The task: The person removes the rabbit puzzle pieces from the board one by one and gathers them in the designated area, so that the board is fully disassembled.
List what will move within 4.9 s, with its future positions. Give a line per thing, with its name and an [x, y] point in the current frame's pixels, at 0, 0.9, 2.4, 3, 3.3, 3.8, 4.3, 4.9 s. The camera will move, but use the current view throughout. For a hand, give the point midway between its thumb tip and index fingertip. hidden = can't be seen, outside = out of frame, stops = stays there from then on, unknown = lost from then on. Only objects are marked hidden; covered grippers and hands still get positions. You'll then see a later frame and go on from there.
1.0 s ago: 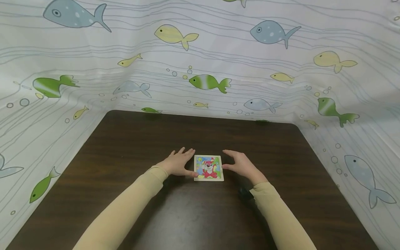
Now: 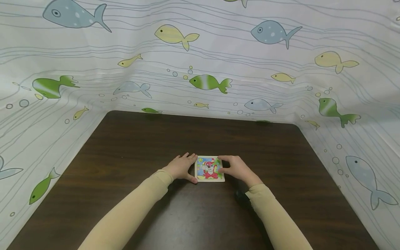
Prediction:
right hand: [215, 165] [204, 165] [197, 164] stops

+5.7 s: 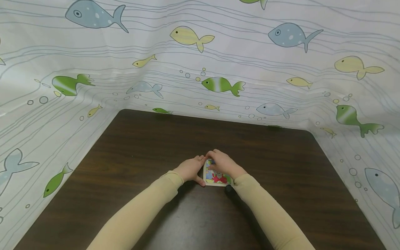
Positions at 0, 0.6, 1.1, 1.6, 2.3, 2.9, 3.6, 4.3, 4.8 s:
blue and yellow corner puzzle piece: [209, 162] [209, 163] [210, 163] [212, 162] [225, 162] [233, 164] [238, 165] stops
right hand: [204, 165] [205, 161] [207, 161] [210, 159] [223, 159] [231, 161] [236, 162] stops

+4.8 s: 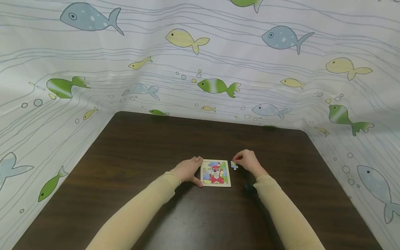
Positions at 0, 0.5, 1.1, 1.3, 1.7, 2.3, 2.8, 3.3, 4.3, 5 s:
right hand: [232, 162] [231, 162] [222, 160] [217, 161] [210, 163] [207, 165] stops

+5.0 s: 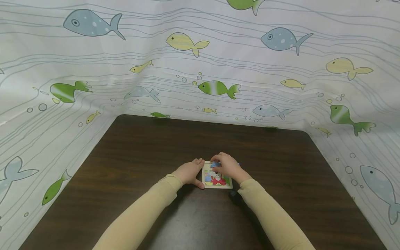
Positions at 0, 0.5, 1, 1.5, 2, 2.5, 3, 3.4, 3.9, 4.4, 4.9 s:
blue and red edge puzzle piece: [216, 165] [216, 165] [215, 166] [216, 166] [216, 165] [220, 164] [226, 164] [229, 164] [236, 164] [241, 165] [246, 166]
right hand: [208, 167] [209, 168] [210, 165] [212, 164] [213, 163] [216, 162] [223, 162] [226, 161] [234, 163] [239, 164] [245, 164]

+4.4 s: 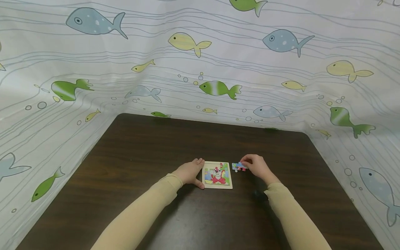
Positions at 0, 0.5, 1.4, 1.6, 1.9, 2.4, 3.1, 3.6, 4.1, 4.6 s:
right hand: [239, 164] [245, 165] [245, 166] [245, 166] [245, 166] [245, 165] [233, 164] [223, 167] [220, 169] [219, 170]

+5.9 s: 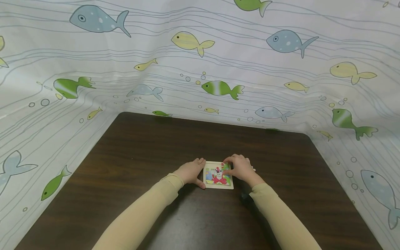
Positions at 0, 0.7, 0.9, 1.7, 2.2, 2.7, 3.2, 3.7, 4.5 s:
green and red corner puzzle piece: [226, 167] [226, 166] [226, 165] [227, 167] [229, 166] [236, 166] [242, 166] [250, 166] [263, 169]
right hand: [220, 170] [220, 169] [221, 168] [224, 164] [226, 163] [234, 162] [241, 163] [250, 163] [262, 166]

